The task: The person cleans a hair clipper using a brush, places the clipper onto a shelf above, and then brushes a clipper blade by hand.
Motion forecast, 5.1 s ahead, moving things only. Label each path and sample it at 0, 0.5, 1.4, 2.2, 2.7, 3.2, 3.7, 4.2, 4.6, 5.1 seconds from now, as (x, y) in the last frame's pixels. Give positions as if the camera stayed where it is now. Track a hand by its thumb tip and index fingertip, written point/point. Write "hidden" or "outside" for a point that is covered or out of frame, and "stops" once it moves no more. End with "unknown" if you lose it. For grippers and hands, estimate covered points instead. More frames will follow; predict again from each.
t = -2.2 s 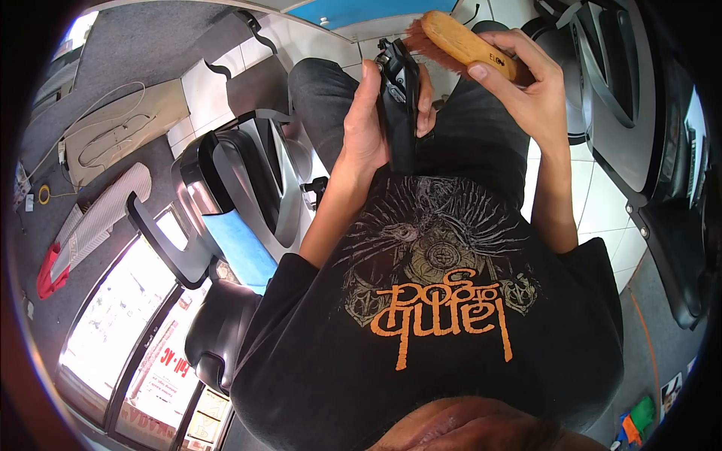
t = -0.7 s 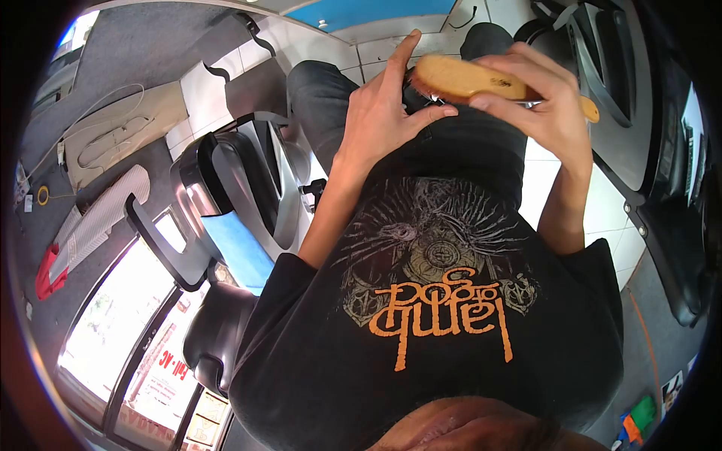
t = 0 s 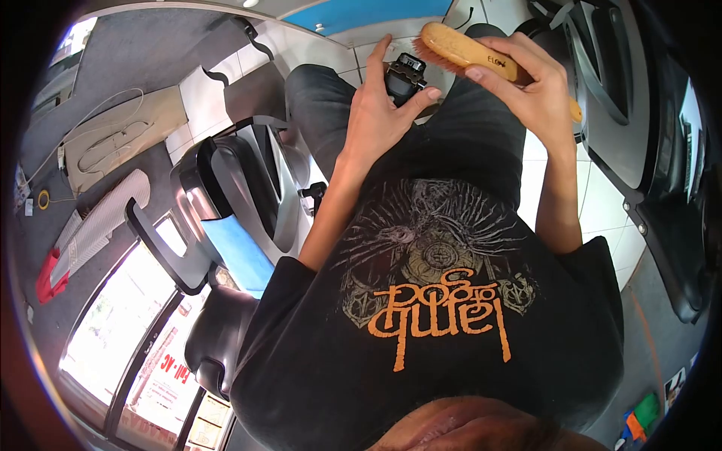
black hair clipper: (404, 81) (402, 83) (403, 93) (402, 90) (395, 84) (402, 86) (414, 93) (419, 96) (413, 93) (411, 92)
wooden brush: (483, 59) (489, 54) (483, 54) (484, 53) (465, 54) (467, 53) (475, 67) (465, 60) stops
left hand: (443, 99)/(385, 40) (445, 99)/(380, 33) (452, 122)/(384, 36) (449, 116)/(381, 33) (443, 108)/(370, 30) (449, 111)/(379, 33) (453, 120)/(393, 38) (454, 127)/(401, 38) (453, 124)/(395, 34) (453, 123)/(394, 34)
right hand: (474, 71)/(483, 42) (478, 66)/(489, 42) (474, 69)/(484, 43) (475, 70)/(482, 43) (465, 66)/(466, 44) (467, 64)/(470, 43) (455, 52)/(471, 54) (439, 46)/(457, 49) stops

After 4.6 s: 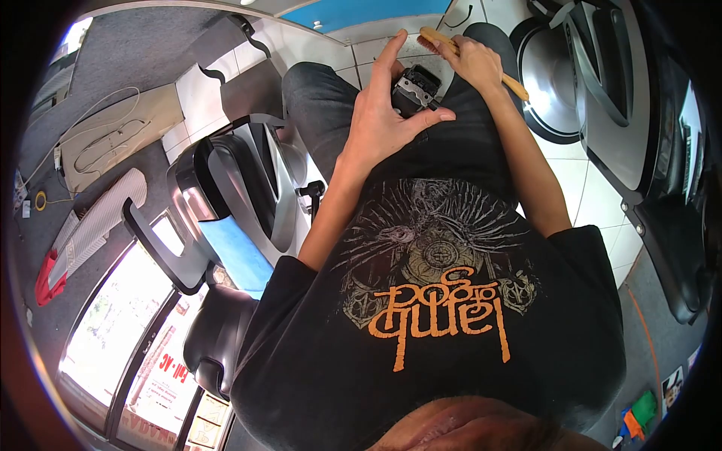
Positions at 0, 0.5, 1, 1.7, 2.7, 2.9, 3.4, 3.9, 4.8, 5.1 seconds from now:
wooden brush: (463, 58) (461, 57) (461, 56) (461, 56) (461, 56) (461, 56) (434, 89) (476, 66) (486, 74) (475, 92)
left hand: (454, 126)/(397, 34) (454, 124)/(395, 33) (454, 126)/(396, 33) (456, 127)/(396, 33) (455, 128)/(395, 34) (455, 126)/(395, 33) (422, 109)/(395, 55) (431, 108)/(379, 49) (442, 113)/(381, 39) (441, 110)/(381, 38)
right hand: (437, 44)/(456, 47) (435, 45)/(454, 48) (434, 44)/(454, 48) (433, 44)/(452, 46) (433, 44)/(451, 44) (433, 45)/(451, 44) (426, 98)/(421, 70) (464, 64)/(464, 46) (471, 81)/(473, 57) (457, 102)/(456, 71)

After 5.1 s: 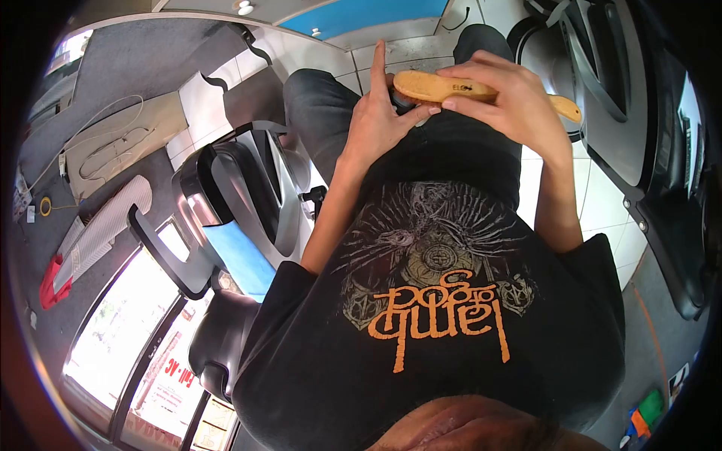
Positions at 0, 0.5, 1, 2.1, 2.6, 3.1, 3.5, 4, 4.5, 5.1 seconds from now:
black hair clipper: (403, 101) (406, 89) (415, 97) (402, 89) (388, 96) (387, 104) (381, 112) (370, 116) (366, 90) (374, 105)
wooden brush: (468, 92) (475, 66) (471, 75) (461, 62) (456, 74) (469, 56) (461, 54) (443, 70) (433, 107) (446, 78)
left hand: (436, 113)/(375, 44) (442, 110)/(375, 41) (443, 118)/(385, 42) (438, 106)/(367, 42) (421, 94)/(371, 47) (368, 82)/(376, 43) (332, 73)/(400, 44) (309, 82)/(403, 61) (318, 63)/(389, 52) (333, 67)/(381, 72)
right hand: (450, 104)/(448, 73) (461, 74)/(465, 51) (453, 85)/(456, 57) (459, 72)/(455, 46) (448, 89)/(446, 60) (449, 64)/(456, 41) (445, 63)/(450, 40) (442, 86)/(440, 54) (427, 112)/(422, 81) (429, 86)/(434, 61)

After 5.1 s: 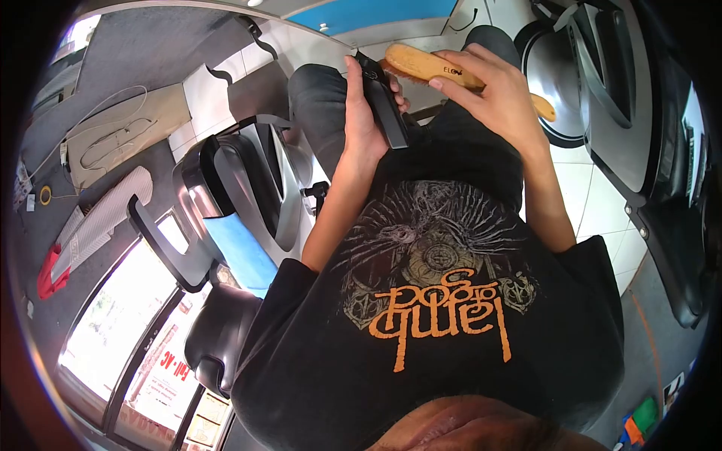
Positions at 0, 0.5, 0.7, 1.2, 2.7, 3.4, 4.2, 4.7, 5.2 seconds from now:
black hair clipper: (381, 100) (365, 102) (366, 98) (374, 90) (375, 95) (359, 90) (368, 85) (383, 109) (385, 115)
wooden brush: (455, 76) (460, 98) (457, 94) (436, 108) (459, 83) (431, 161) (434, 119) (454, 71) (463, 66)
left hand: (341, 61)/(389, 68) (322, 64)/(372, 67) (328, 60)/(374, 65) (347, 61)/(384, 59) (348, 63)/(382, 53) (313, 58)/(361, 40) (313, 60)/(385, 50) (330, 65)/(400, 71) (336, 62)/(410, 77)
right hand: (437, 83)/(443, 58) (443, 106)/(446, 86) (442, 101)/(444, 81) (429, 114)/(425, 84) (446, 92)/(449, 73) (435, 177)/(389, 137) (421, 157)/(416, 90) (443, 90)/(453, 58) (443, 82)/(456, 60)

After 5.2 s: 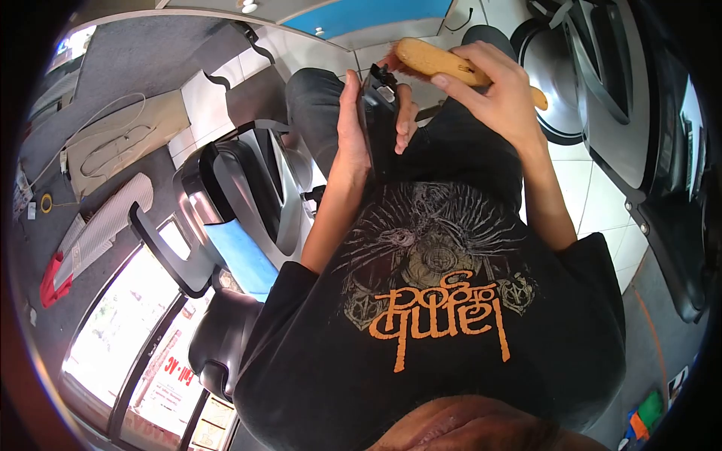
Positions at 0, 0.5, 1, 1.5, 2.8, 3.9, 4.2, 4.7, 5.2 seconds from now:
black hair clipper: (380, 120) (377, 122) (388, 117) (398, 105) (376, 118) (363, 126) (368, 124) (369, 120) (392, 131)
wooden brush: (457, 68) (452, 76) (465, 64) (469, 71) (461, 80) (442, 83) (447, 75) (444, 76) (457, 87)
left hand: (330, 67)/(405, 80) (335, 67)/(407, 81) (353, 71)/(402, 46) (434, 110)/(377, 31) (330, 69)/(378, 38) (329, 68)/(410, 60) (334, 69)/(413, 58) (339, 66)/(406, 62) (372, 72)/(412, 55)
right hand: (437, 84)/(450, 62) (437, 85)/(452, 63) (447, 80)/(458, 60) (452, 83)/(466, 64) (453, 99)/(454, 67) (434, 99)/(434, 74) (435, 93)/(439, 72) (438, 92)/(438, 68) (454, 85)/(454, 73)

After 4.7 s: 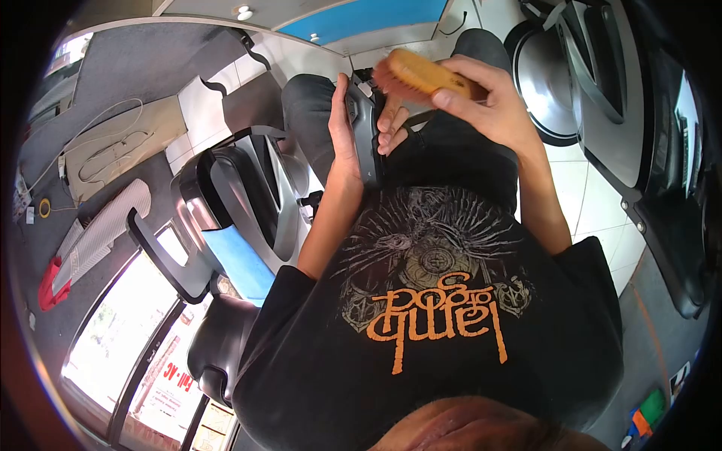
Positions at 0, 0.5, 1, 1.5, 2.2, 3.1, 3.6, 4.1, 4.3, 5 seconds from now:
black hair clipper: (363, 126) (386, 137) (395, 134) (378, 118) (381, 99) (381, 97) (381, 96) (382, 97) (377, 98) (336, 74)
wooden brush: (438, 81) (450, 92) (471, 82) (450, 72) (426, 92) hidden hidden outside hidden hidden
left hand: (334, 72)/(400, 68) (366, 79)/(405, 61) (387, 96)/(405, 58) (348, 69)/(396, 51) (361, 67)/(389, 66) (358, 65)/(387, 61) (357, 64)/(386, 62) (360, 66)/(388, 66) (356, 65)/(385, 68) (268, 58)/(306, 18)
right hand: (431, 97)/(431, 74) (446, 90)/(446, 78) (453, 82)/(463, 69) (452, 48)/(435, 69) (408, 90)/(420, 92) unknown

